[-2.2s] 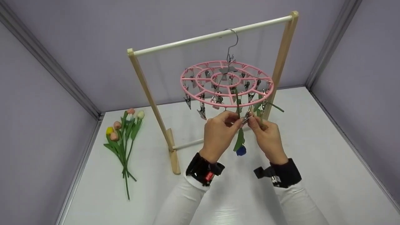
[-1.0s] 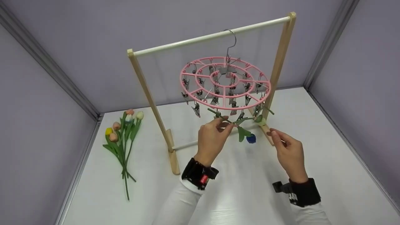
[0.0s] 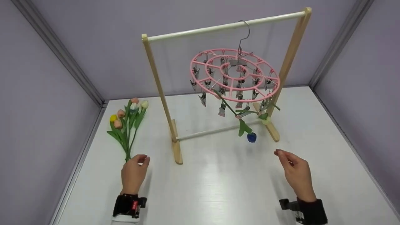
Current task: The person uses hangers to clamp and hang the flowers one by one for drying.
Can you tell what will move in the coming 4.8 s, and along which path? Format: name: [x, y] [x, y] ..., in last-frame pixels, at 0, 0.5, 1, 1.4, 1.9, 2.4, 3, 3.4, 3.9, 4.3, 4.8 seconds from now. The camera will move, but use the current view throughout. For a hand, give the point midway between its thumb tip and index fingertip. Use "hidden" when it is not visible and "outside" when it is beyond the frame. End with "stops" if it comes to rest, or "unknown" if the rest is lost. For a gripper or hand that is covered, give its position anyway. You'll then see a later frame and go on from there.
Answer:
peach pink tulip: [124, 144] [124, 144] [124, 144] [124, 146] [127, 139] [137, 135] [185, 144] [208, 148] [211, 147] [207, 141] [205, 141]
left hand: [150, 156] [128, 157] [131, 153] [133, 153] [136, 138] [137, 133] [183, 140] [206, 143] [211, 141] [207, 137] [205, 135]
right hand: [276, 150] [255, 156] [238, 153] [234, 154] [229, 153] [224, 153] [213, 155] [210, 154] [212, 148] [216, 124] [223, 117]

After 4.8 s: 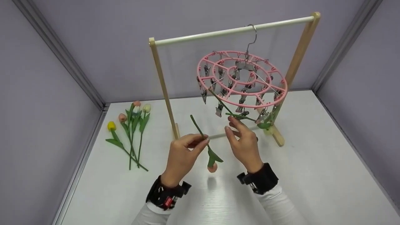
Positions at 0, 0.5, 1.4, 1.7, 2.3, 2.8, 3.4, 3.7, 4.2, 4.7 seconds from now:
peach pink tulip: [208, 145] [210, 141] [222, 120] [224, 119] [228, 120] [230, 120] [234, 121] stops
left hand: [209, 139] [211, 135] [224, 111] [227, 111] [232, 111] [234, 112] [236, 111] [236, 113] [236, 117] [236, 118]
right hand: [227, 121] [225, 111] [235, 111] [239, 113] [245, 113] [249, 112] [248, 113] [245, 112] [246, 115] [245, 127]

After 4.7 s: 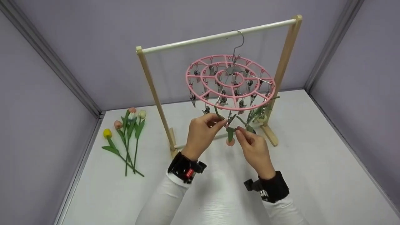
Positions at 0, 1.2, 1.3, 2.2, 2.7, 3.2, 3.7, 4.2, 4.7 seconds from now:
peach pink tulip: [226, 125] [230, 127] [231, 127] [241, 127] [252, 122] stops
left hand: [226, 120] [230, 124] [232, 125] [241, 128] [233, 135] [174, 151] [133, 156] [138, 166] [142, 167]
right hand: [236, 129] [255, 144] [258, 144] [281, 141] [284, 141] [286, 146] [274, 152] [258, 160] [250, 164]

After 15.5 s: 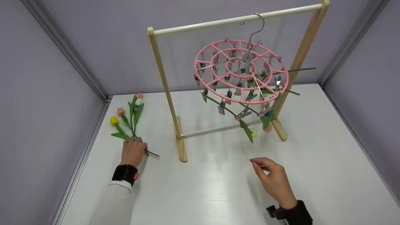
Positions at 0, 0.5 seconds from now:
left hand: [146, 147] [142, 133]

